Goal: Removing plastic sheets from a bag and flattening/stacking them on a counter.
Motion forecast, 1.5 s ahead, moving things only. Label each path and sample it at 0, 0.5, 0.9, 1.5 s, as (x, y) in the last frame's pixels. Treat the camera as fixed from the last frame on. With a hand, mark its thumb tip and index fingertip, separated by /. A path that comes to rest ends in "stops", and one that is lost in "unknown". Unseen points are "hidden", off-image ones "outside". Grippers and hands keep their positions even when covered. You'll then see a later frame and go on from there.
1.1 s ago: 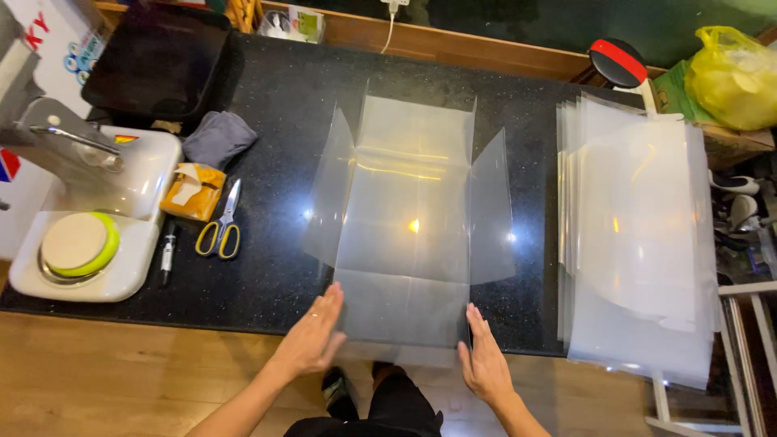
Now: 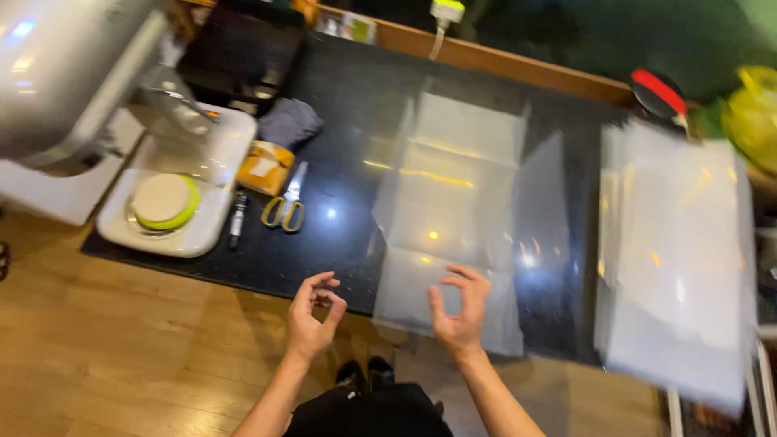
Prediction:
left hand: (346, 302)/(331, 275) (57, 299)/(85, 295) (74, 216)/(89, 219) (30, 162)/(47, 169)
right hand: (434, 287)/(448, 279) (154, 301)/(165, 300) (103, 259)/(109, 262) (103, 148)/(99, 156)

